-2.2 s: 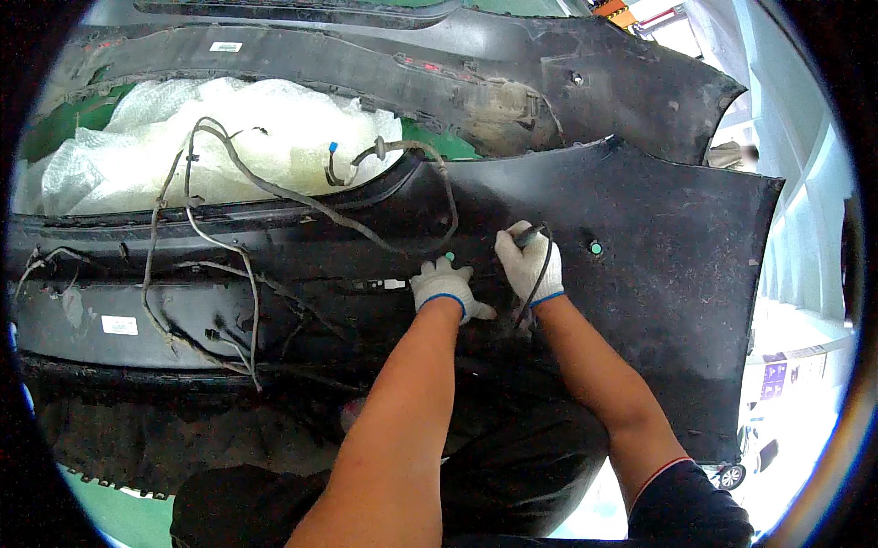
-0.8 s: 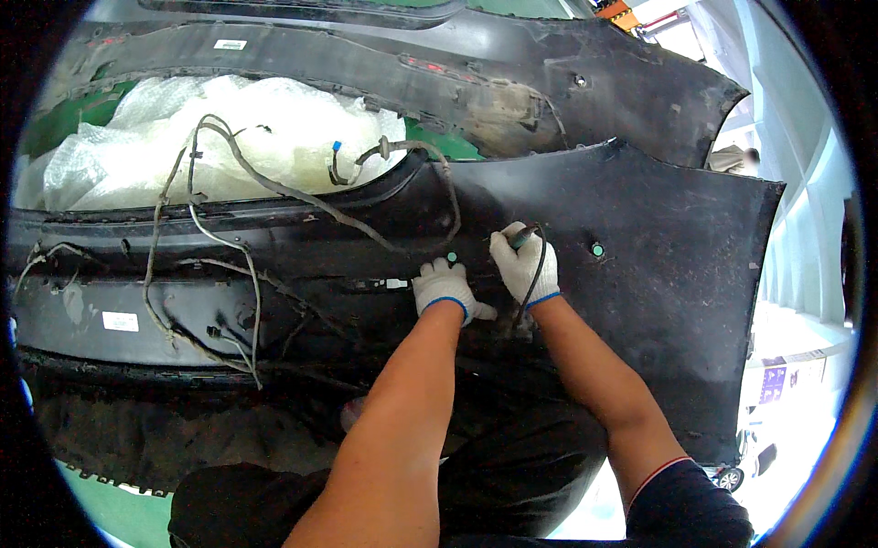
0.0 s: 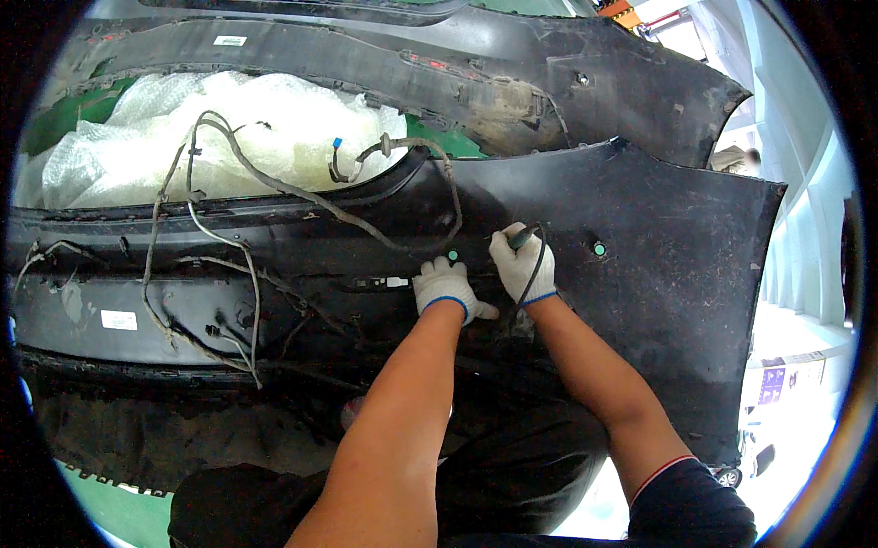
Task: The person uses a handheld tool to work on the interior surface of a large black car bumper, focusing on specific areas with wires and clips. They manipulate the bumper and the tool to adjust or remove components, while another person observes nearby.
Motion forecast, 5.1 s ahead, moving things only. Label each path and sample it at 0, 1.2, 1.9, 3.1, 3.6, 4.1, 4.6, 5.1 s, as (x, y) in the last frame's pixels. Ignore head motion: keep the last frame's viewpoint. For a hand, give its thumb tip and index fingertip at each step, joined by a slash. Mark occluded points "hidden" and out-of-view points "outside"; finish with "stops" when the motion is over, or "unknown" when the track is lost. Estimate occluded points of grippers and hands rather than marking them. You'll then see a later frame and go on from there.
green-handled corded soldering iron: (520, 238) (516, 238) (542, 240) (552, 239) (545, 241) (528, 246) (551, 241) (542, 241)
right hand: (496, 234)/(499, 241) (492, 232)/(496, 240) (517, 233)/(519, 241) (524, 230)/(525, 237) (520, 234)/(523, 242) (507, 239)/(512, 245) (525, 234)/(528, 242) (520, 233)/(522, 244)

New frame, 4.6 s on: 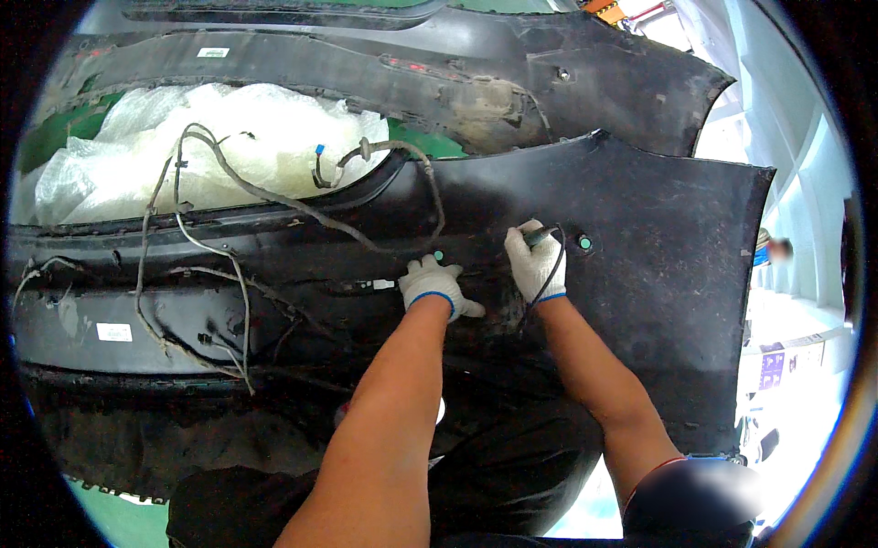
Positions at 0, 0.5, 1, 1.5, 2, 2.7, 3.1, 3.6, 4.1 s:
green-handled corded soldering iron: (535, 237) (526, 238) (521, 238) (523, 239) (518, 236) (515, 233) stops
right hand: (508, 231)/(513, 239) (503, 230)/(507, 241) (498, 232)/(502, 238) (498, 233)/(503, 239) (497, 231)/(501, 239) (491, 228)/(496, 235) stops

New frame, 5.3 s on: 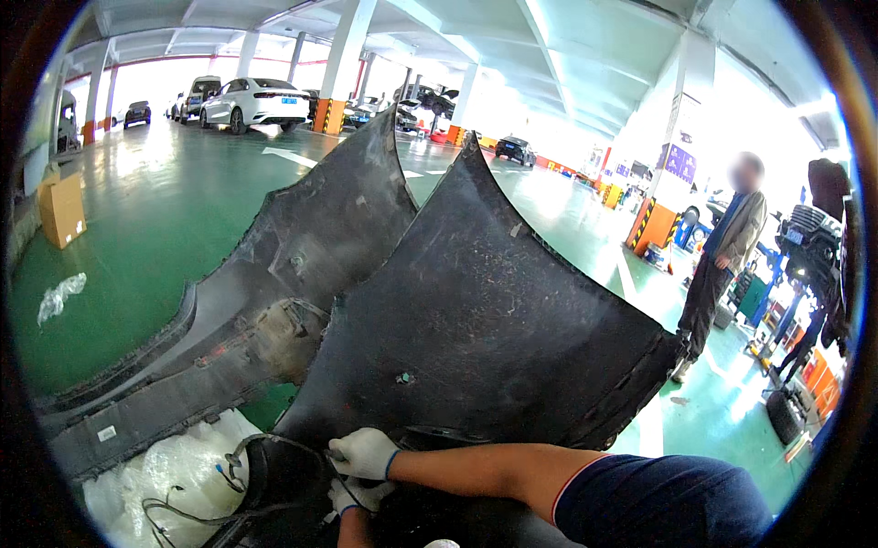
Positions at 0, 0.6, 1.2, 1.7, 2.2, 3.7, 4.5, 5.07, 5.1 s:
green-handled corded soldering iron: (336, 455) (351, 437) (381, 403) (374, 410) (372, 420) (378, 413) stops
left hand: (374, 473)/(352, 464) (395, 485)/(358, 473) (410, 479)/(366, 466) stops
right hand: (332, 460)/(341, 452) (338, 443)/(351, 436) (361, 417)/(372, 416) (357, 424)/(366, 424) (354, 431)/(364, 428) (361, 424)/(369, 424) stops

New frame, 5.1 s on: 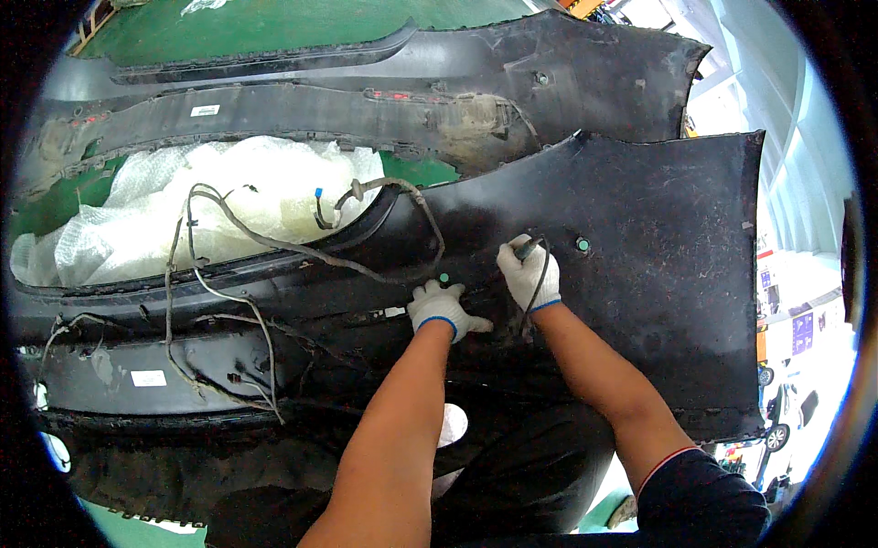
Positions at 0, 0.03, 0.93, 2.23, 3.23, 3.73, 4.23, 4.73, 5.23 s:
green-handled corded soldering iron: (525, 248) (529, 248) (515, 251) (638, 231) (623, 267) (615, 265) (580, 261) (595, 265) (667, 274)
left hand: (491, 330)/(458, 287) (490, 330)/(457, 287) (490, 329)/(455, 285) (482, 332)/(465, 283) (466, 331)/(474, 277) (463, 329)/(450, 280) (451, 317)/(452, 282) (459, 312)/(454, 283) (397, 312)/(361, 287)
right hand: (503, 246)/(506, 253) (505, 246)/(507, 253) (492, 250)/(497, 257) (619, 209)/(612, 204) (614, 250)/(604, 241) (602, 251)/(588, 241) (567, 257)/(558, 241) (592, 257)/(579, 243) (655, 258)/(646, 233)

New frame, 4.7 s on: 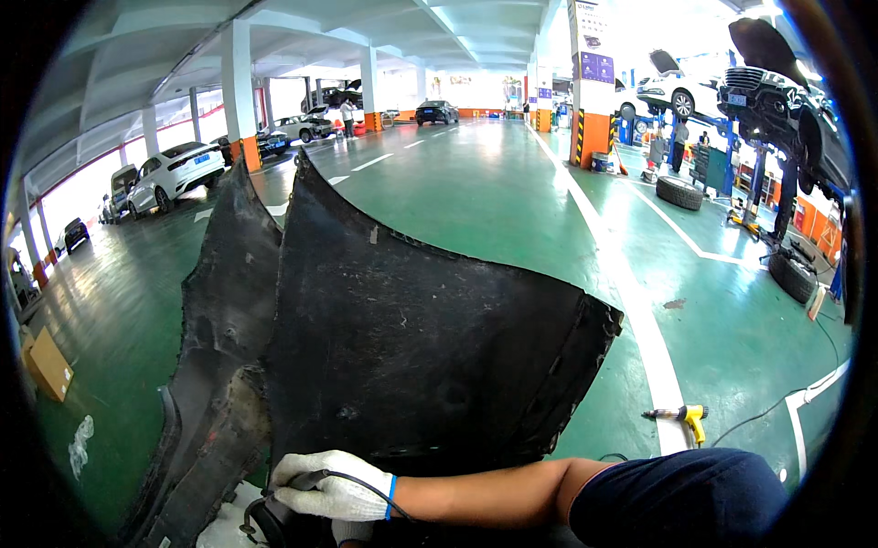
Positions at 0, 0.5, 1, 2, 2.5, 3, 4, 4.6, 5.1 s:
green-handled corded soldering iron: (302, 481) (309, 454) (312, 425) (513, 518) outside outside hidden hidden hidden
black car bumper with wiring harness: (391, 411) (391, 411) outside outside hidden hidden hidden hidden hidden
left hand: (389, 495)/(368, 483) (351, 547)/outside (321, 544)/(316, 547) (413, 500)/(357, 471) (330, 501)/(293, 505) outside unknown
right hand: (284, 494)/(282, 485) (284, 469)/(275, 455) (330, 451)/(324, 401) outside/(549, 484) outside outside unknown

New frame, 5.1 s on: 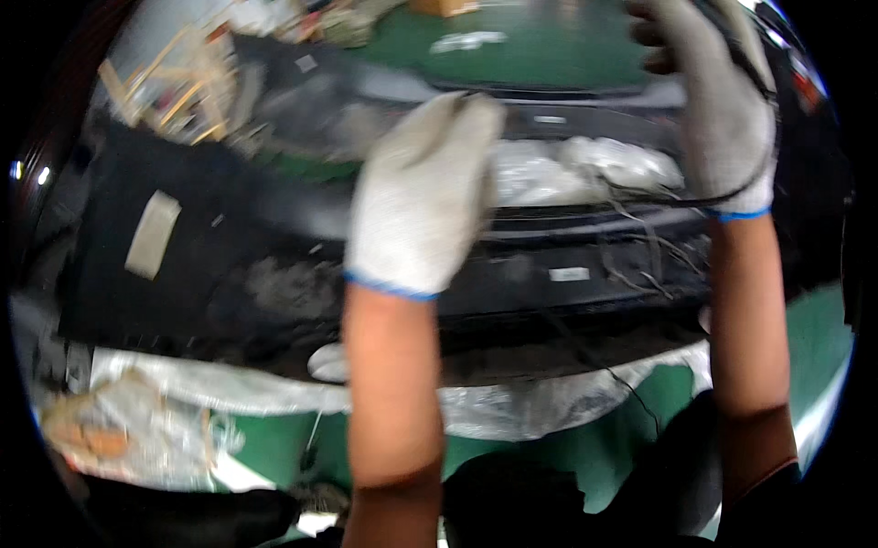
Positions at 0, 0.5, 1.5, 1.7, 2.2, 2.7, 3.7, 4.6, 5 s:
green-handled corded soldering iron: (720, 27) (579, 27) (434, 67) (440, 74) (474, 83) (790, 307) (568, 525) (527, 528) (527, 529)
black car bumper with wiring harness: (528, 274) (528, 274) (528, 274) (356, 259) (365, 237) (527, 258) (635, 312) (626, 318) (629, 323)
left hand: (490, 104)/(498, 143) (391, 199)/(384, 189) (363, 296)/(348, 289) (393, 354)/(402, 330) (351, 341)/(357, 330) (335, 322)/(339, 320) (391, 298)/(385, 294) (384, 306)/(384, 303) (389, 310)/(388, 307)
right hand: outside outside (424, 77)/(413, 43) (446, 79)/(413, 56) (474, 76)/(462, 53) (763, 326)/(790, 299) (550, 529)/(555, 525) (521, 510)/(524, 515) (526, 509)/(526, 515)

